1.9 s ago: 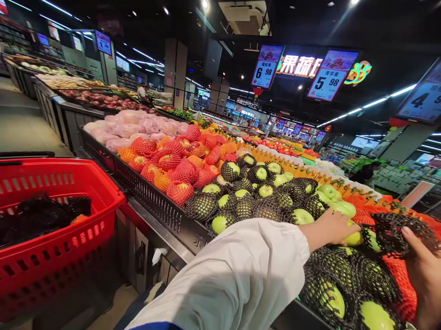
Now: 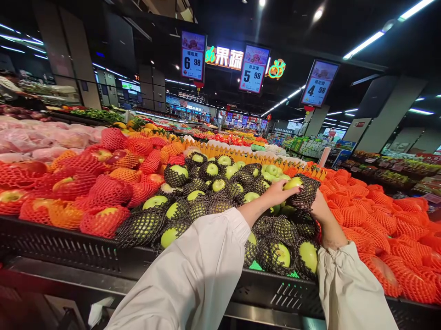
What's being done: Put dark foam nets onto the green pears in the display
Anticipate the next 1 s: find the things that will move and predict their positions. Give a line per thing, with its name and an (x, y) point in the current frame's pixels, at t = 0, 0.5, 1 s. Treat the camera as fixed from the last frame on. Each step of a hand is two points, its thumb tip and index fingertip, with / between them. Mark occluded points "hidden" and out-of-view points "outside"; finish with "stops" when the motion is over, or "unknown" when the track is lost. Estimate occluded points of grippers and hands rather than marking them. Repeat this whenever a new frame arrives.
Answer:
dark foam net: (305, 192) (300, 189) (296, 183)
left hand: (302, 188)/(296, 187) (302, 185)/(297, 181) (296, 177)/(295, 177)

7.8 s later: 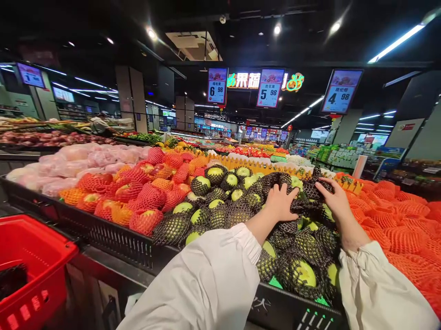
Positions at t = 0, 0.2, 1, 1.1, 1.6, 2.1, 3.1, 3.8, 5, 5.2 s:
bunch of dark foam nets: (277, 184) (276, 183) (238, 177) (238, 176) (249, 177) stops
dark foam net: (317, 188) (324, 188) (326, 192) (324, 190) (322, 191) (305, 198) (309, 198) (320, 194) (316, 197) (314, 198)
left hand: (299, 214)/(297, 190) (287, 201)/(290, 190) (263, 175)/(250, 170) (265, 176)/(251, 168) (268, 172)/(249, 163) (296, 206)/(299, 194) (300, 203)/(294, 192) (295, 209)/(296, 203) (284, 188)/(281, 187) (283, 188)/(279, 187)
right hand: (315, 183)/(317, 179) (321, 184)/(327, 179) (318, 191)/(333, 183) (316, 191)/(332, 182) (313, 191)/(327, 184) (303, 197)/(300, 186) (306, 201)/(306, 195) (329, 188)/(335, 191) (311, 192)/(306, 190) (309, 193)/(308, 194)

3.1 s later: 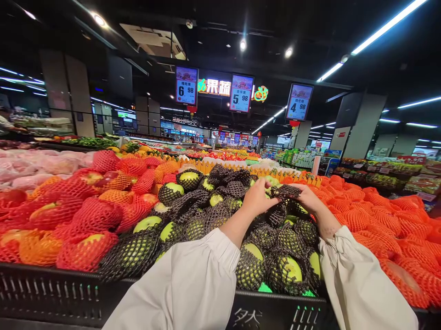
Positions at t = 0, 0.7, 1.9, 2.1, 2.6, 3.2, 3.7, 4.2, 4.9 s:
dark foam net: (286, 193) (294, 189) (290, 192) (289, 194) (282, 193) (304, 183) (287, 190) (274, 182) (276, 184)
green pear: hidden hidden hidden hidden hidden (294, 182) (280, 191) (267, 183) (272, 184)
left hand: (279, 200)/(273, 189) (275, 206)/(275, 200) (263, 187)/(261, 185) (263, 187)/(259, 186) (272, 209)/(271, 205) (279, 203)/(274, 207) (291, 205)/(273, 182) (278, 188)/(262, 178) (283, 194)/(269, 176)
right hand: (284, 196)/(283, 191) (301, 183)/(306, 185) (287, 188)/(282, 187) (284, 190)/(283, 191) (277, 199)/(276, 196) (290, 189)/(292, 181) (275, 205)/(276, 185) (276, 199)/(278, 181) (276, 202)/(278, 185)

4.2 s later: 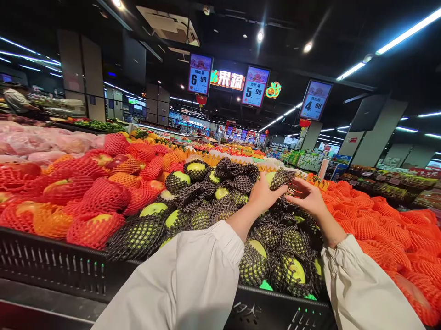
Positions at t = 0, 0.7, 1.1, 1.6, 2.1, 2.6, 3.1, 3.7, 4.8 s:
dark foam net: (283, 181) (285, 183) (289, 183) (281, 177) (285, 183) (279, 188) (278, 195) (314, 186) (284, 192)
green pear: (276, 181) (281, 183) (284, 183) (278, 180) (284, 184) (281, 190) (280, 196) (316, 187) (284, 192)
left hand: (287, 187)/(271, 176) (293, 194)/(278, 174) (294, 197)/(280, 175) (289, 188)/(271, 174) (285, 184)/(278, 178) (273, 176)/(276, 182) (273, 177)/(276, 179) (285, 224)/(282, 215) (267, 179)/(266, 176)
right hand: (284, 198)/(287, 180) (283, 202)/(287, 184) (287, 193)/(292, 186) (286, 200)/(288, 178) (273, 200)/(294, 170) (270, 205)/(281, 178) (271, 209)/(283, 171) (301, 189)/(319, 180) (280, 199)/(290, 180)

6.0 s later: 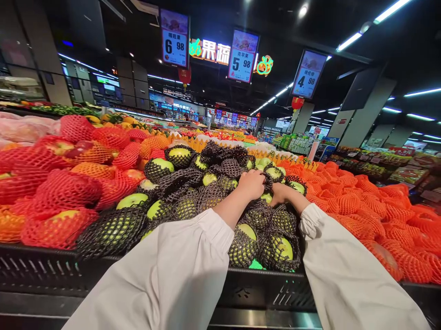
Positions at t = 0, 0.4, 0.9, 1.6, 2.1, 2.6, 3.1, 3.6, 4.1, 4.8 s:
green pear: hidden (280, 184) (290, 168) (286, 168) (282, 171) (271, 167) (261, 163) stops
dark foam net: hidden hidden (264, 173) (265, 150) (283, 167) (290, 170) (280, 165) (284, 165) stops
left hand: (262, 184)/(265, 185) (262, 182)/(263, 178) (259, 180)/(262, 175) (261, 163)/(262, 158) (278, 166)/(268, 163) (287, 169)/(272, 164) (278, 167)/(256, 157) (276, 164)/(254, 156) (278, 162)/(256, 157) (279, 161)/(256, 160)

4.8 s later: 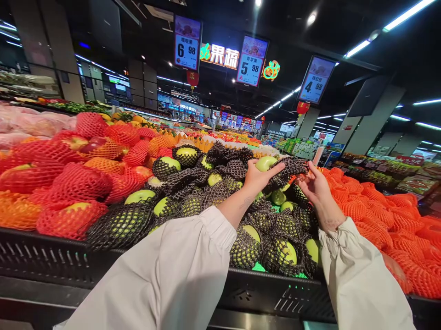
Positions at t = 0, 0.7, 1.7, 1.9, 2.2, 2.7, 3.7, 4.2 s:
green pear: (267, 166) (270, 166) (272, 165) (274, 166) (275, 167) (269, 163) (273, 167) (274, 172)
dark foam net: (291, 170) (291, 174) (286, 183) (289, 184) (290, 194) (284, 195) (290, 180) (290, 185)
left hand: (286, 164)/(262, 162) (287, 165)/(268, 163) (287, 164)/(271, 161) (288, 165)/(273, 162) (289, 166)/(274, 163) (283, 160)/(269, 159) (288, 163)/(277, 166) (290, 172)/(275, 171)
right hand: (305, 161)/(305, 166) (292, 174)/(296, 170) (294, 174)/(288, 167) (305, 167)/(291, 166) (289, 175)/(289, 173) (282, 191)/(279, 181) unknown

